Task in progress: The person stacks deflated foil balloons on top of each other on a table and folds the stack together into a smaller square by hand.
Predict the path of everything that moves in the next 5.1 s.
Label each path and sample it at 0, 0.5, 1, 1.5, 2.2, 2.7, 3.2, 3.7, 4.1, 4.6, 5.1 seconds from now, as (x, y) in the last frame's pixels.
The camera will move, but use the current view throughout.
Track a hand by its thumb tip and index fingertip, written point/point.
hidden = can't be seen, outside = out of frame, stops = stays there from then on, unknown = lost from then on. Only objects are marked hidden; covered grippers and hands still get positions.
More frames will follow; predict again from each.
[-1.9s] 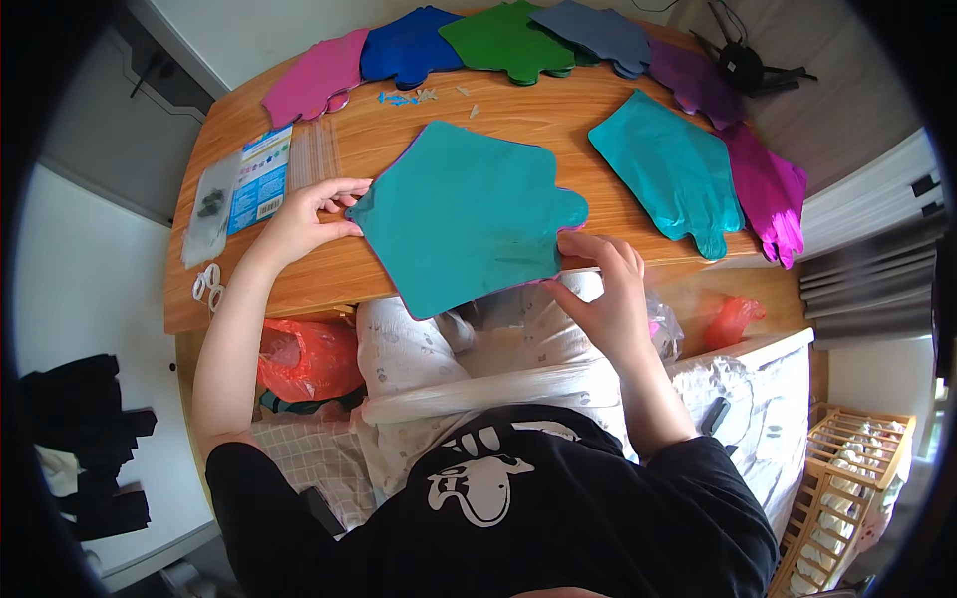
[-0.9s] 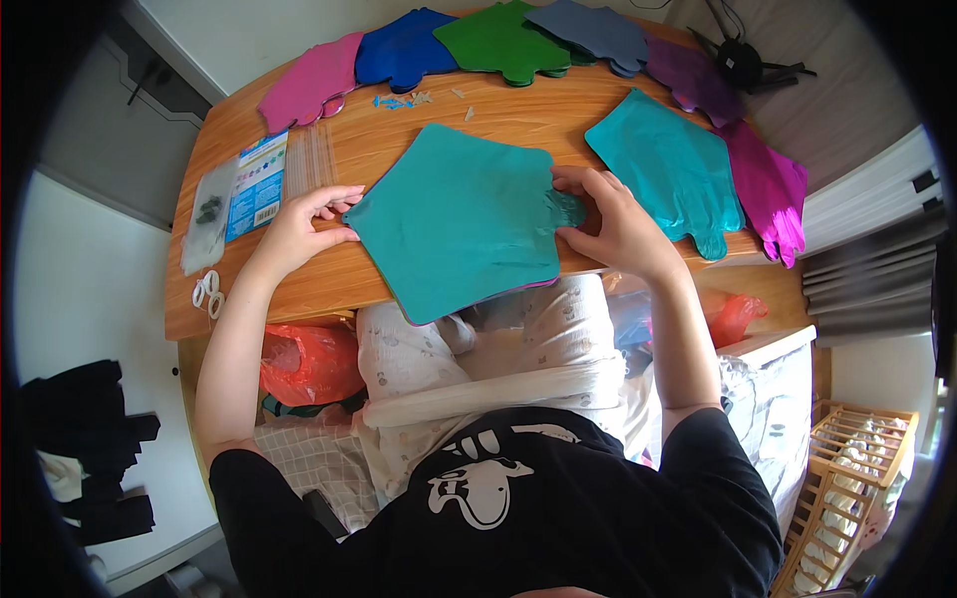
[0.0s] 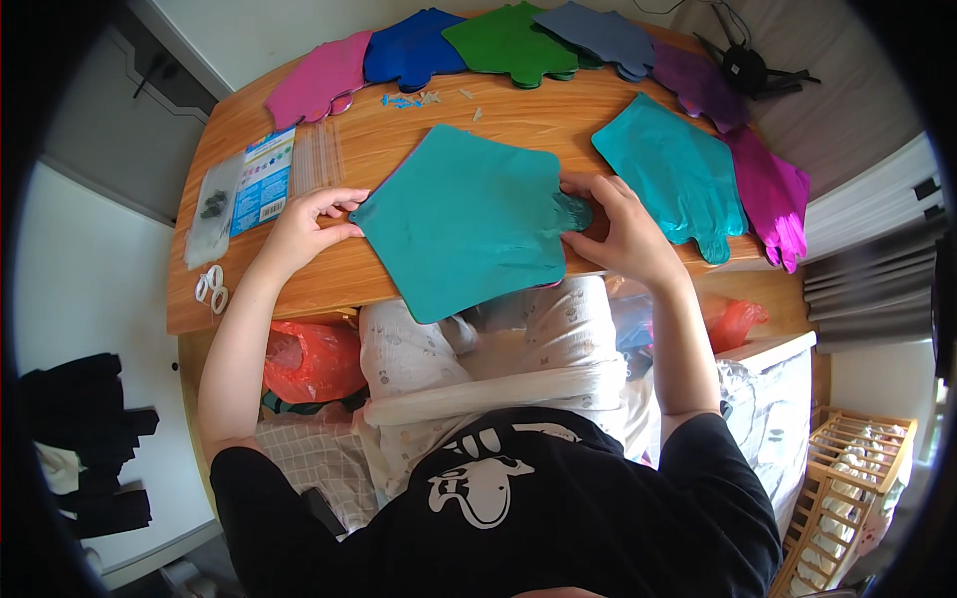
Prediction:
small translucent plastic clip: (477, 114) (477, 114) (477, 114) (477, 114) hidden hidden (490, 117) (495, 89) stops
left hand: (356, 233)/(365, 195) (357, 231)/(367, 196) (363, 230)/(371, 196) (360, 226)/(368, 194) (358, 234)/(365, 202) (358, 235)/(369, 217) (361, 231)/(367, 207) stops
right hand: (574, 233)/(567, 177) (575, 232)/(569, 179) (577, 225)/(569, 173) (580, 224)/(571, 170) (518, 144)/(481, 116) (505, 131)/(473, 112) (504, 116)/(490, 105) (511, 103)/(501, 87) (583, 199)/(568, 162) (584, 232)/(569, 177) (581, 229)/(567, 172)

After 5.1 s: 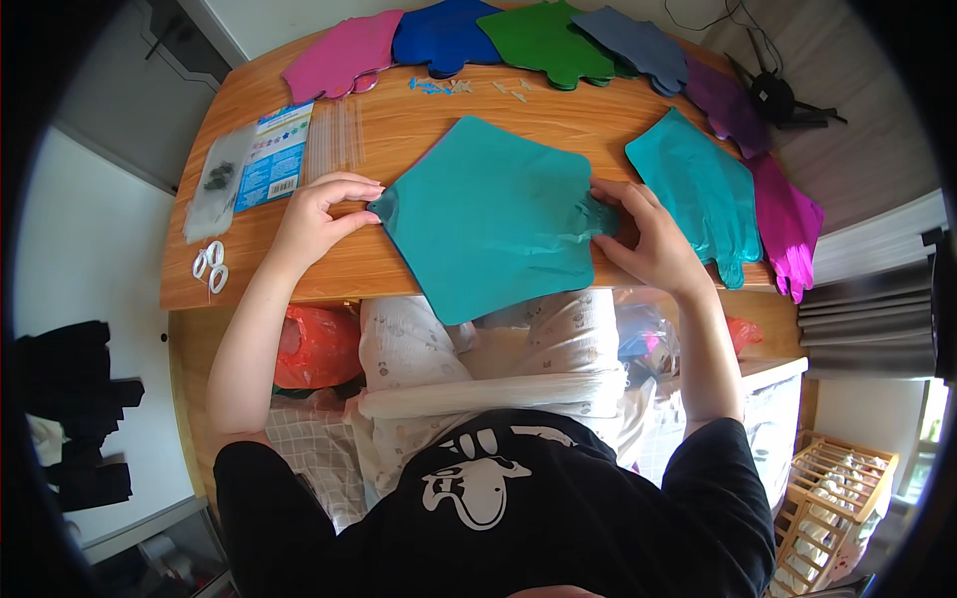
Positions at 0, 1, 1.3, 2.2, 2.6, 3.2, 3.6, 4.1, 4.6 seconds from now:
left hand: (369, 219)/(376, 193) (366, 219)/(373, 194) (363, 217)/(369, 195) (393, 305)/(410, 263) (430, 303)/(444, 287) (435, 235)/(418, 250) (426, 249)/(423, 244) (362, 230)/(370, 185) (366, 226)/(374, 188)
right hand: (603, 239)/(595, 181) (604, 242)/(601, 188) (609, 234)/(607, 180) (609, 247)/(580, 235) (583, 245)/(551, 237) (555, 240)/(547, 229) (558, 250)/(551, 236) (605, 237)/(597, 189) (600, 235)/(591, 183)

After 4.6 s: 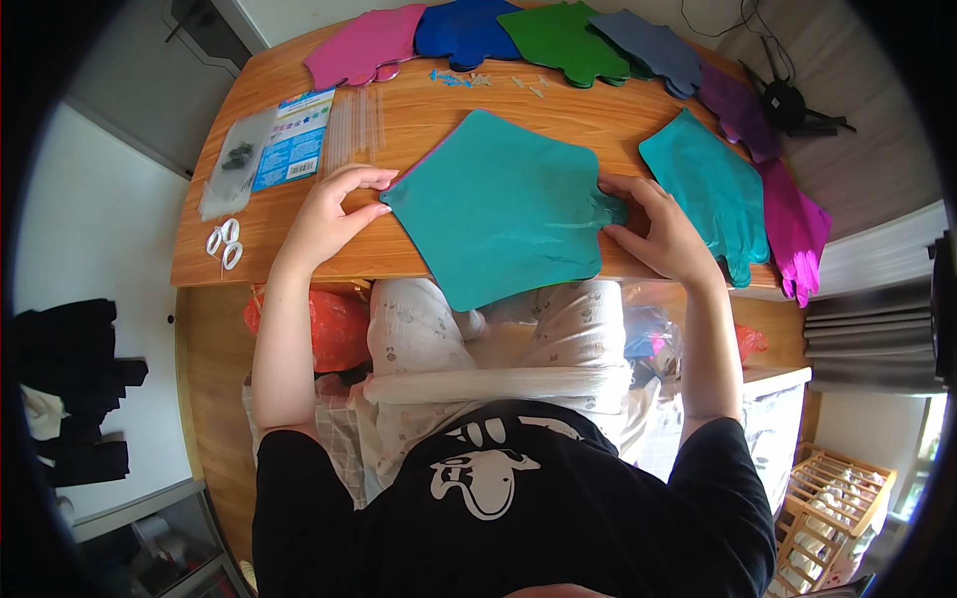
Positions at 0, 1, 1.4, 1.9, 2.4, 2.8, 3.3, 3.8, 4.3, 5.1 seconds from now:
right hand: (613, 229)/(605, 178) (616, 232)/(614, 176) (615, 229)/(615, 176) (604, 281)/(611, 240) (596, 285)/(624, 227) (614, 237)/(606, 178) (614, 231)/(606, 174) (610, 227)/(606, 175) (624, 212)/(617, 188) (564, 248)/(552, 231)

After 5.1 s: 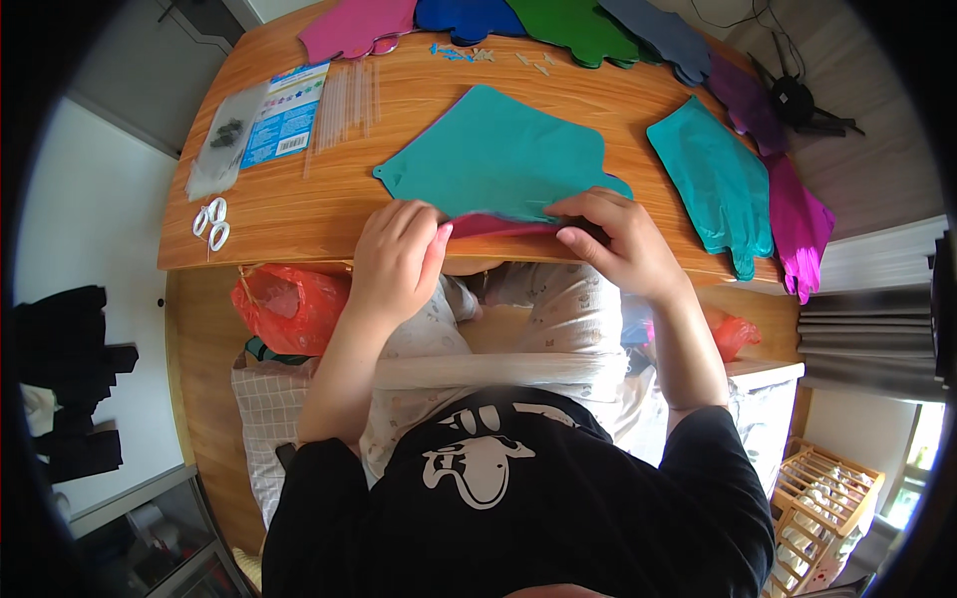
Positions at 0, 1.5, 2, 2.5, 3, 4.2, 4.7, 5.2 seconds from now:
left hand: (449, 234)/(445, 228) (530, 287)/(519, 215) (521, 289)/(514, 228) (512, 289)/(519, 230) (515, 289)/(522, 229) (514, 276)/(516, 231) (512, 285)/(503, 231) (491, 294)/(490, 243)
right hand: (567, 231)/(555, 213) (557, 209)/(549, 195) (552, 230)/(544, 210) (582, 262)/(571, 231) (591, 249)/(584, 226) (503, 100)/(501, 84) (519, 205)/(492, 184) (528, 215)/(499, 193)

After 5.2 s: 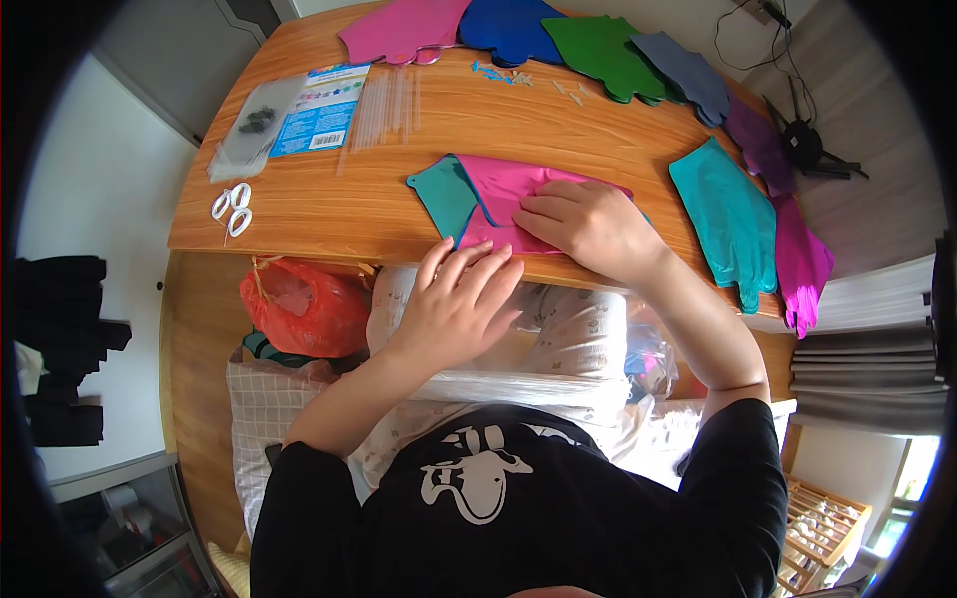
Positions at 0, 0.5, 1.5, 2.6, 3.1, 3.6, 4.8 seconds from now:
left hand: (511, 311)/(517, 261) (497, 306)/(493, 285) (495, 299)/(489, 276) (517, 305)/(514, 214) (516, 309)/(517, 209) (522, 313)/(518, 209) (518, 240)/(523, 180)
right hand: (554, 237)/(529, 214) (563, 253)/(540, 233) (566, 259)/(539, 238) (515, 235)/(507, 204) (543, 203)/(545, 178) (625, 199)/(626, 179) (546, 210)/(561, 175)

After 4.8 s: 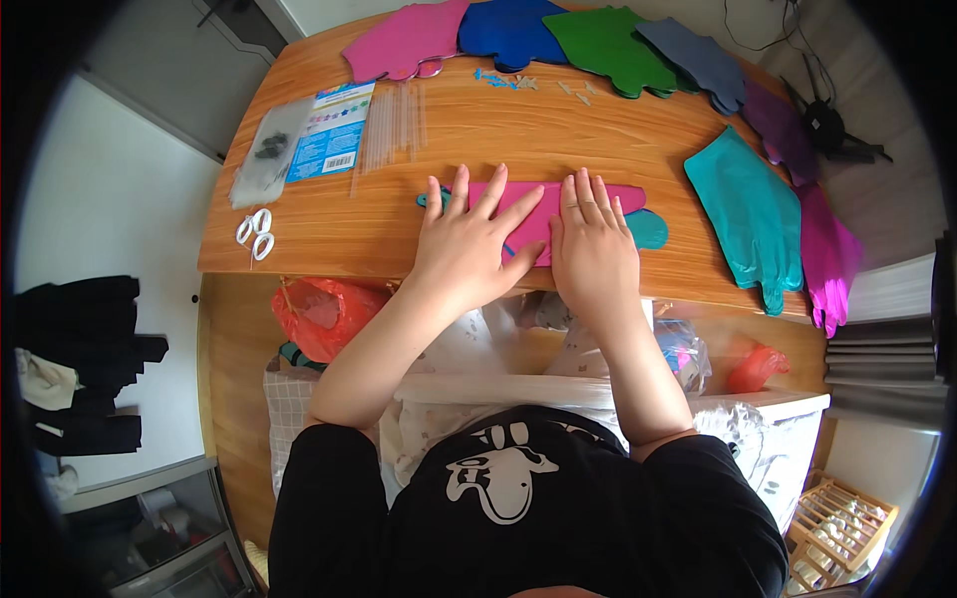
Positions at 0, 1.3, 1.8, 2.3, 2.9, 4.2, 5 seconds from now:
stack of teal and pink foil balloons: (535, 221) (513, 284) (525, 300) (526, 309) (531, 324) (527, 274) (508, 282)
left hand: (532, 249)/(533, 188) (431, 289)/(441, 249) (484, 305)/(505, 290) (470, 293)/(488, 286) (493, 328)/(501, 311) (483, 302)/(498, 285) (453, 287)/(505, 264)
right hand: (559, 216)/(572, 179) (558, 332)/(541, 319) (568, 341)/(556, 329) (572, 338)/(559, 322) (562, 344)/(560, 337) (568, 311)/(594, 302) (569, 330)/(593, 309)

